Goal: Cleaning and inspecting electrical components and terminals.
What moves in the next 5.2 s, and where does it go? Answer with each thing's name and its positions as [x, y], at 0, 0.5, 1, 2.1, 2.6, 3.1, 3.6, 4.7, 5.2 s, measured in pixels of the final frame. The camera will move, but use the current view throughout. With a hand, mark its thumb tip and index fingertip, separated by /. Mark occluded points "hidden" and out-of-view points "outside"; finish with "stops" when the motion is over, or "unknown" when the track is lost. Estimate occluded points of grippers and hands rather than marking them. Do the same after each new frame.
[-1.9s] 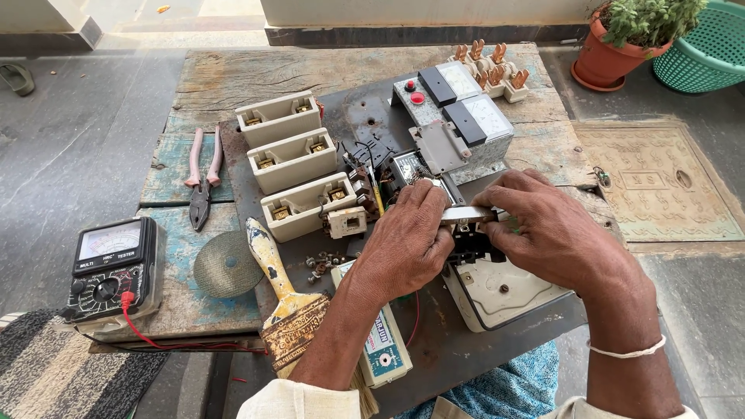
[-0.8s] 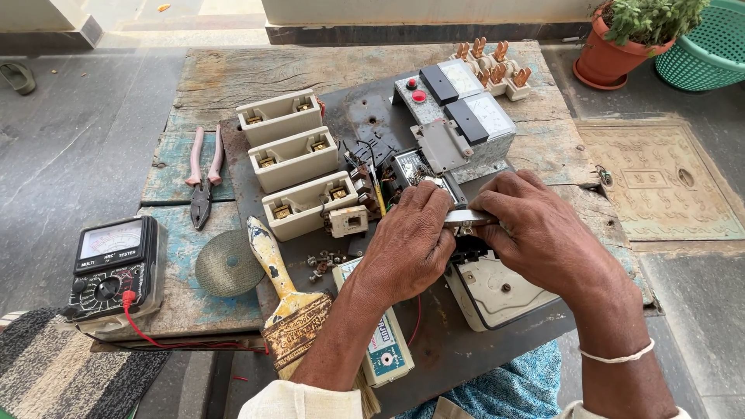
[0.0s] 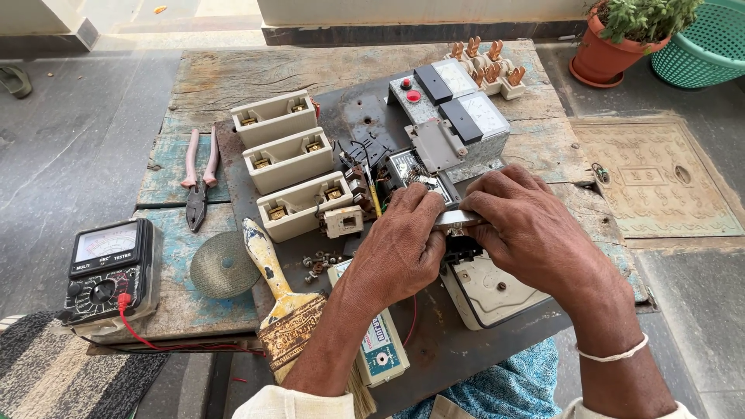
black contactor assembly with metal top bar: [460, 234] [461, 235] [466, 232] [494, 247] [511, 266] [474, 235] [457, 229] stops
left hand: [434, 235]/[438, 215] [435, 238]/[438, 220] [441, 234]/[444, 208] [467, 234]/[469, 227] [492, 252]/[494, 242] [452, 222]/[456, 216] [436, 214]/[438, 211] [434, 222]/[438, 216] [441, 224]/[444, 211]
right hand: [466, 235]/[463, 214] [467, 234]/[465, 216] [470, 230]/[469, 212] [494, 237]/[491, 214] [514, 259]/[514, 241] [484, 227]/[484, 219] [465, 219]/[461, 200] [469, 224]/[463, 200] [468, 223]/[468, 206]

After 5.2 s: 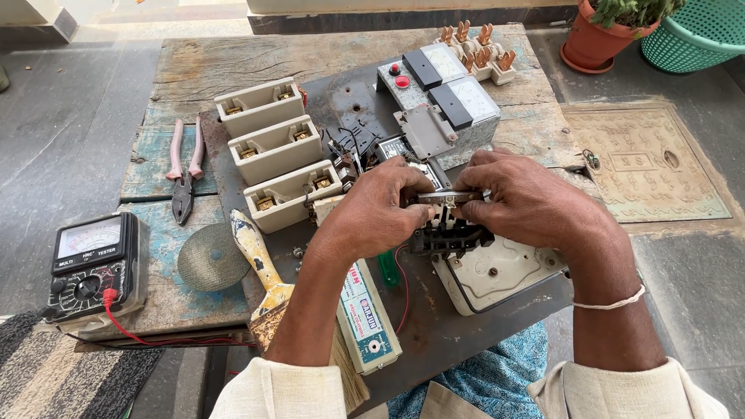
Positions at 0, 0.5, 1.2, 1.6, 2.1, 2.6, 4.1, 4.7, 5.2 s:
left hand: [429, 212]/[432, 200] [425, 215]/[431, 198] [423, 210]/[435, 195] [435, 216]/[436, 191] [427, 216]/[427, 206] [421, 215]/[423, 213] [428, 209]/[426, 209] [427, 217]/[430, 207] [433, 220]/[433, 207]

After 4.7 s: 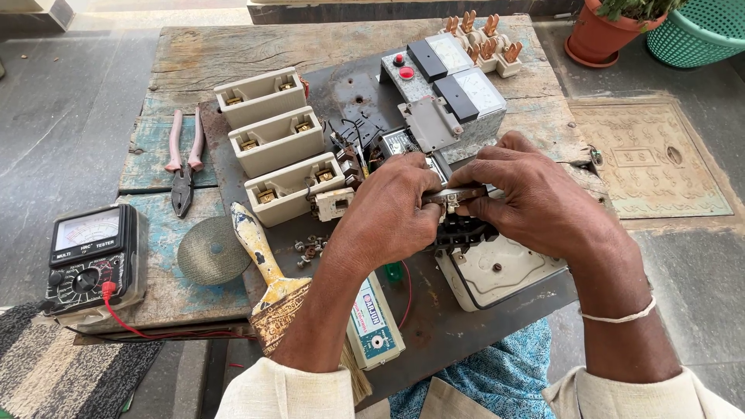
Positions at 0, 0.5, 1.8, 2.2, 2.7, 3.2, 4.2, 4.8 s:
right hand: [464, 210]/[453, 186] [471, 210]/[462, 187] [469, 224]/[469, 199] [468, 222]/[466, 199] [465, 225]/[463, 202] [467, 217]/[458, 194] [464, 218]/[461, 201] [480, 224]/[473, 203]

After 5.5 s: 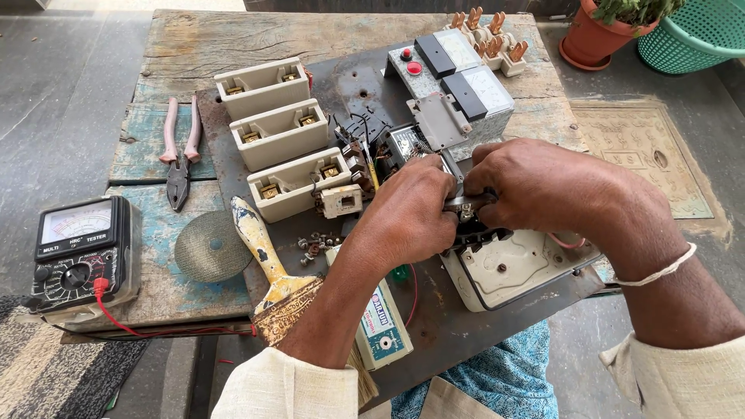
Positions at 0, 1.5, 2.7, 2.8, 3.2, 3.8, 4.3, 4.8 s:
left hand: [441, 221]/[442, 211] [452, 232]/[452, 211] [450, 232]/[454, 211] [449, 231]/[452, 212] [448, 229]/[454, 207] [449, 229]/[457, 207] [451, 228]/[455, 210] [450, 230]/[464, 205]
right hand: [475, 225]/[473, 204] [478, 228]/[470, 202] [476, 224]/[463, 205] [475, 225]/[464, 206] [476, 223]/[463, 202] [476, 231]/[469, 198] [491, 222]/[474, 196] [486, 220]/[458, 203]

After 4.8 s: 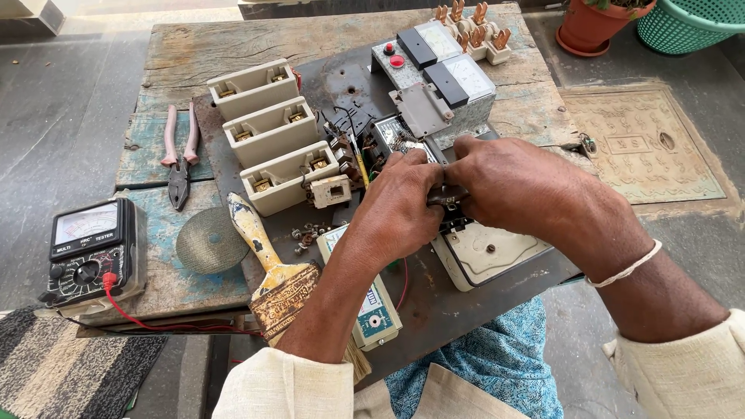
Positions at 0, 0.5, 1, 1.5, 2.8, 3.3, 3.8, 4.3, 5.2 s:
black contactor assembly with metal top bar: [451, 207] [455, 207] [454, 208] [452, 208] [455, 204] [443, 203] [436, 206] stops
left hand: [433, 213]/[446, 189] [434, 213]/[445, 188] [437, 215]/[445, 191] [434, 214]/[440, 193] [431, 208]/[437, 191] [422, 201]/[424, 187] [422, 203]/[422, 186] [412, 202]/[416, 186] [420, 206]/[421, 193]
right hand: [465, 201]/[440, 186] [469, 209]/[455, 182] [469, 207]/[448, 185] [464, 209]/[445, 188] [465, 226]/[441, 177] [454, 223]/[445, 178] [448, 201]/[435, 176] stops

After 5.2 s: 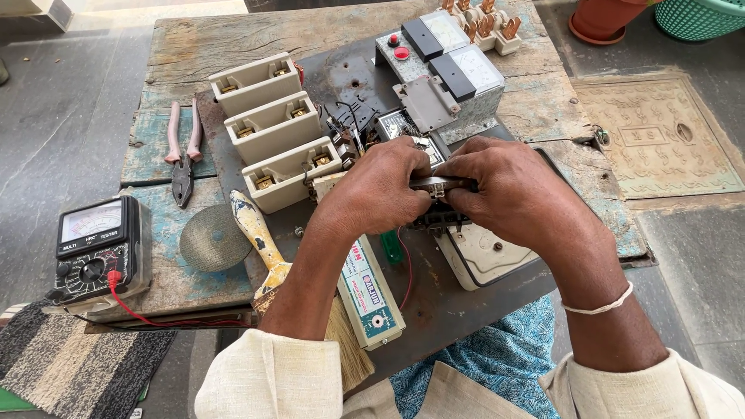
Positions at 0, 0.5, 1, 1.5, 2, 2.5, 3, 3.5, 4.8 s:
black contactor assembly with metal top bar: [439, 203] [440, 202] [451, 201] stops
right hand: [448, 198]/[438, 174] [452, 200]/[445, 173] [462, 199]/[463, 174] [464, 200]/[464, 182] [466, 193]/[452, 173] [465, 193]/[457, 174] [468, 197]/[457, 167] [466, 198]/[450, 168] [455, 201]/[445, 177]

